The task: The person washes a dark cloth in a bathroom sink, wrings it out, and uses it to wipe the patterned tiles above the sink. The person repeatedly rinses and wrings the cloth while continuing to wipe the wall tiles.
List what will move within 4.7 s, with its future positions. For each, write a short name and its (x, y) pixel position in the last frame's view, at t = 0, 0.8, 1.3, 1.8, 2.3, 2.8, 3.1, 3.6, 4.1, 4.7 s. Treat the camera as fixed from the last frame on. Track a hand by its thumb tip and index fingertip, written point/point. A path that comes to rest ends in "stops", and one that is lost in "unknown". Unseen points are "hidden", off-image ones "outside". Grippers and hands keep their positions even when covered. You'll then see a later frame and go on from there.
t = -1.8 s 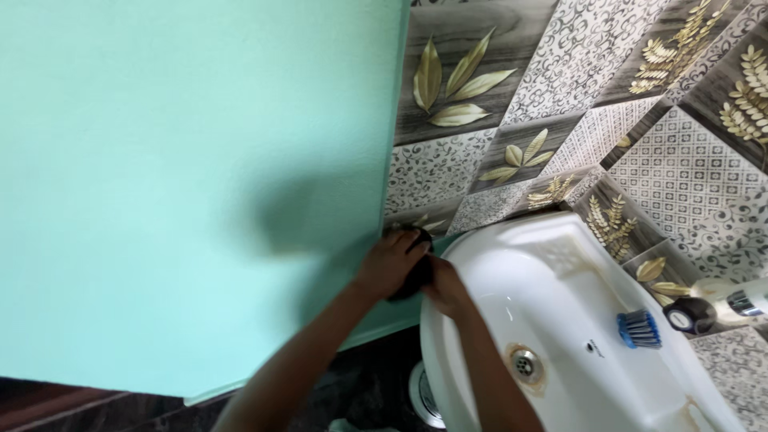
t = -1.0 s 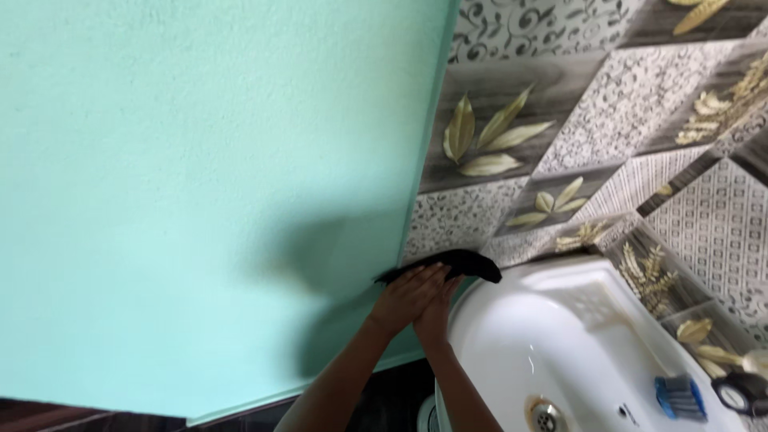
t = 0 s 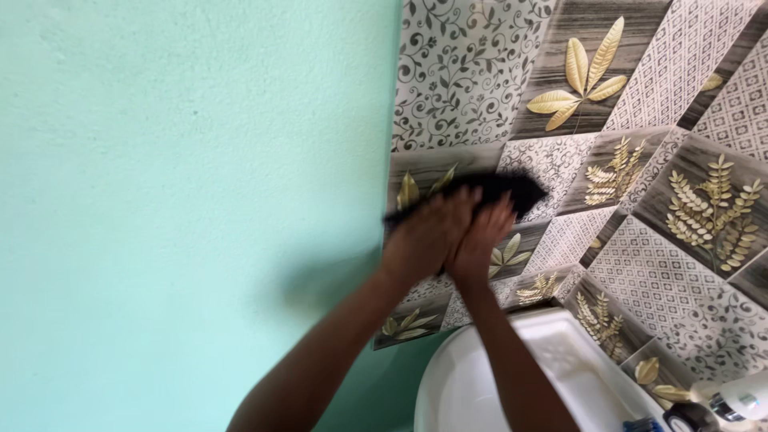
dark cloth: (480, 196) outside outside outside outside outside outside outside (658, 48) (565, 129)
left hand: (453, 230)/(468, 197) (563, 3)/outside outside outside outside (703, 10)/outside (664, 2)/outside (575, 96)/(573, 24) (607, 127)/(632, 70) (514, 170)/(548, 112)
right hand: (456, 226)/(486, 200) outside outside outside outside outside outside outside (661, 29)/outside (592, 84)/(633, 57)

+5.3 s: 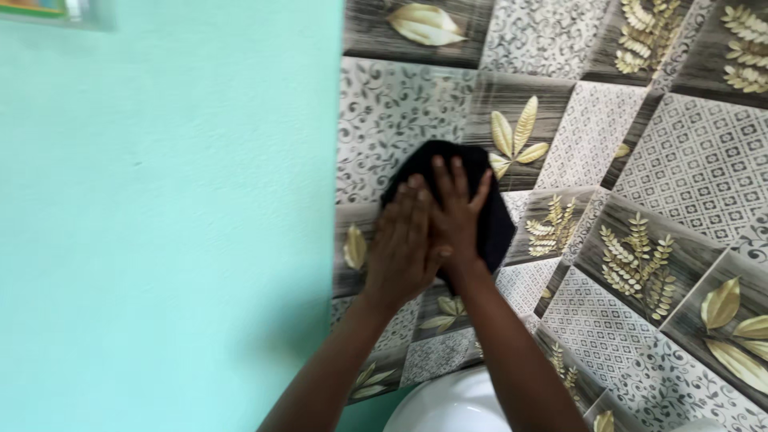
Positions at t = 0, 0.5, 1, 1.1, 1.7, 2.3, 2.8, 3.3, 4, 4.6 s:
dark cloth: (451, 210) (560, 204) (522, 256) (502, 239) (400, 202) (414, 312) (532, 248) (520, 308) (406, 380) (417, 293)
left hand: (451, 240)/(426, 188) (564, 254)/(581, 185) (501, 294)/(530, 227) (477, 274)/(513, 204) (378, 245)/(367, 177) (381, 352)/(375, 316) (491, 273)/(523, 239) (503, 337)/(516, 315) (386, 398)/(398, 382) (382, 321)/(391, 289)
right hand: (413, 205)/(420, 171) (541, 191)/(574, 164) (512, 248)/(532, 212) (506, 219)/(528, 185) (369, 200)/(398, 149) (385, 331)/(389, 299) (520, 240)/(554, 214) (485, 320)/(508, 303) (388, 399)/(395, 381) (391, 312)/(413, 281)

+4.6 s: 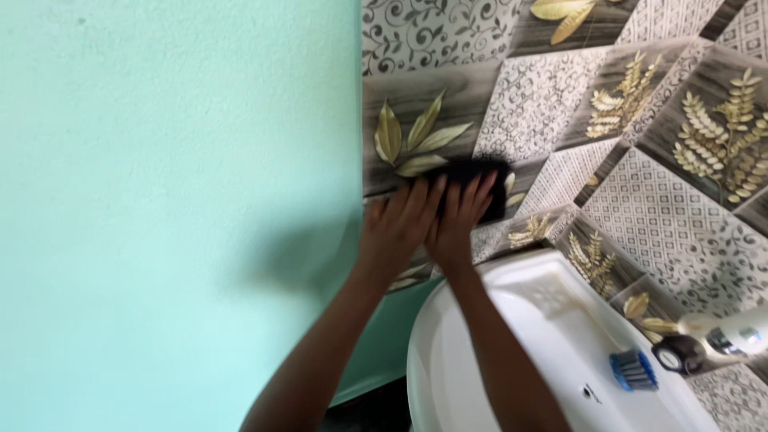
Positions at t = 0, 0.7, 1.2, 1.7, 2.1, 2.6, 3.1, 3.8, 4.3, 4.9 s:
dark cloth: (462, 186) (407, 295) (407, 211) (394, 274) (454, 306) (536, 292) (540, 282) (470, 300) outside (564, 304)
left hand: (427, 212)/(438, 179) (403, 290)/(414, 268) (374, 237)/(380, 209) (370, 300)/(378, 280) (440, 291)/(457, 283) (518, 293)/(526, 262) (545, 269)/(539, 258) (465, 306)/(467, 289) (486, 426)/(468, 421) (545, 296)/(553, 275)
right hand: (432, 208)/(455, 176) (415, 288)/(419, 268) (382, 232)/(400, 199) (374, 300)/(378, 279) (457, 310)/(471, 279) (527, 290)/(547, 274) (547, 271)/(564, 266) (462, 323)/(478, 305) outside/(485, 430) (546, 297)/(559, 281)

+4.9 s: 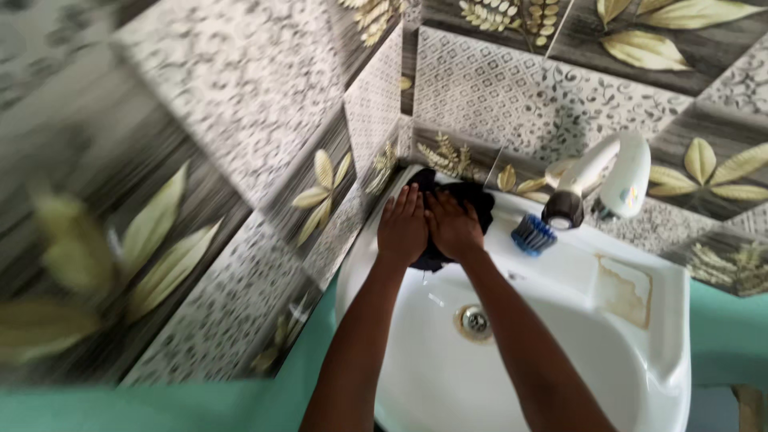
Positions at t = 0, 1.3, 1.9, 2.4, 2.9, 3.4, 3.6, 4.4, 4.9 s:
dark cloth: (444, 214) (363, 253) (447, 403) (610, 363) (615, 282) (631, 368) (608, 419) (368, 335) (357, 265)
left hand: (424, 219)/(419, 193) (365, 258)/(360, 231) (436, 401)/(429, 406) (592, 369)/(599, 334) (602, 297)/(600, 269) (620, 397)/(632, 366) outside/(587, 415) (363, 356)/(362, 326) (349, 293)/(350, 262)
right hand: (426, 219)/(427, 194) (363, 288)/(362, 249) (450, 406)/(447, 397) (626, 372)/(627, 353) (611, 301)/(625, 271) (635, 399)/(666, 371) outside/(634, 419) (349, 355)/(375, 347) (367, 293)/(368, 252)

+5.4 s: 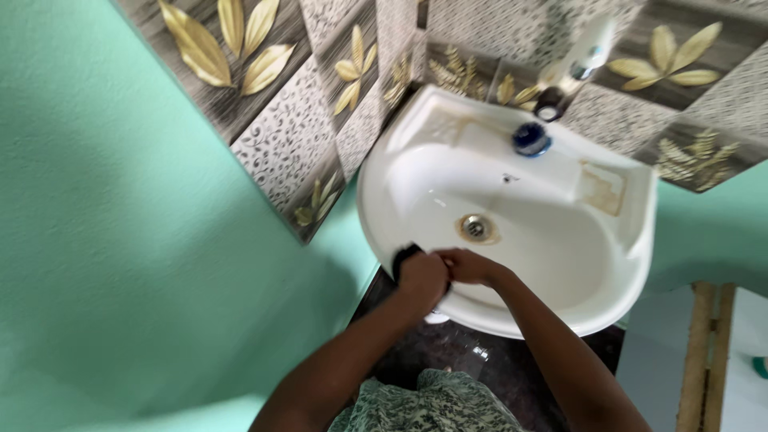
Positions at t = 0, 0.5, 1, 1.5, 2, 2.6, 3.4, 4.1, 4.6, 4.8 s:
dark cloth: (414, 263) (521, 263) (480, 218) (483, 223) (479, 220) (484, 224) (493, 218) (490, 228) (485, 230) (476, 235)
left hand: (438, 274)/(434, 276) (516, 246)/(504, 241) (498, 200)/(483, 189) (483, 196)/(474, 206) (484, 208)/(479, 209) (478, 201)/(473, 209) (479, 220)/(487, 203) (488, 220)/(477, 208) (480, 205)/(482, 218) (476, 215)/(484, 225)
right hand: (444, 272)/(428, 251) (543, 217)/(544, 184) (529, 121)/(557, 92) (509, 201)/(502, 190) (507, 199)/(499, 194) (501, 220)/(501, 202) (519, 203)/(497, 214) (501, 222)/(489, 224) (493, 210)/(498, 211) (489, 220)/(493, 220)

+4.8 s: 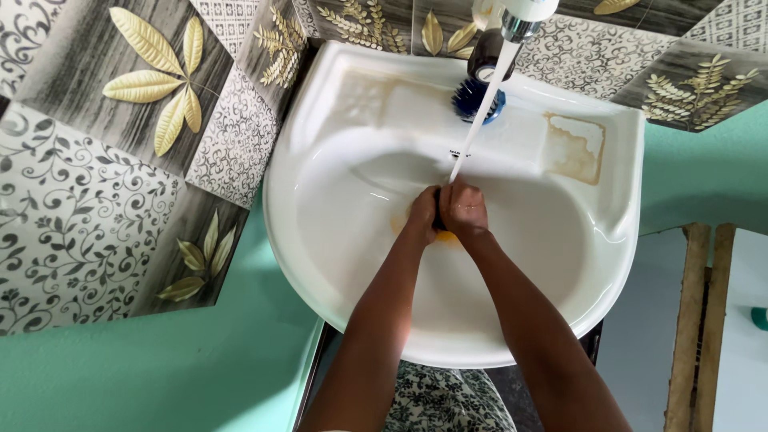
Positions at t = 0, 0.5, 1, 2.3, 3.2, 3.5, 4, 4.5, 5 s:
dark cloth: (439, 210) (448, 210) (442, 206) (458, 202) (470, 193) (463, 173) (457, 193) (450, 176) (449, 196)
left hand: (437, 185)/(449, 193) (429, 170)/(429, 177) (428, 167)/(439, 185) (441, 186)/(431, 174) (458, 214)/(446, 165) (458, 192)/(449, 174) (446, 201)/(454, 177) (477, 171)/(446, 173) (448, 168)/(461, 177)
right hand: (451, 192)/(456, 192) (453, 183)/(448, 182) (460, 184)/(450, 183) (462, 182)/(451, 175) (481, 176)/(467, 167) (490, 172)/(474, 147) (466, 169)/(443, 179) (472, 172)/(456, 176) (456, 167)/(449, 159)

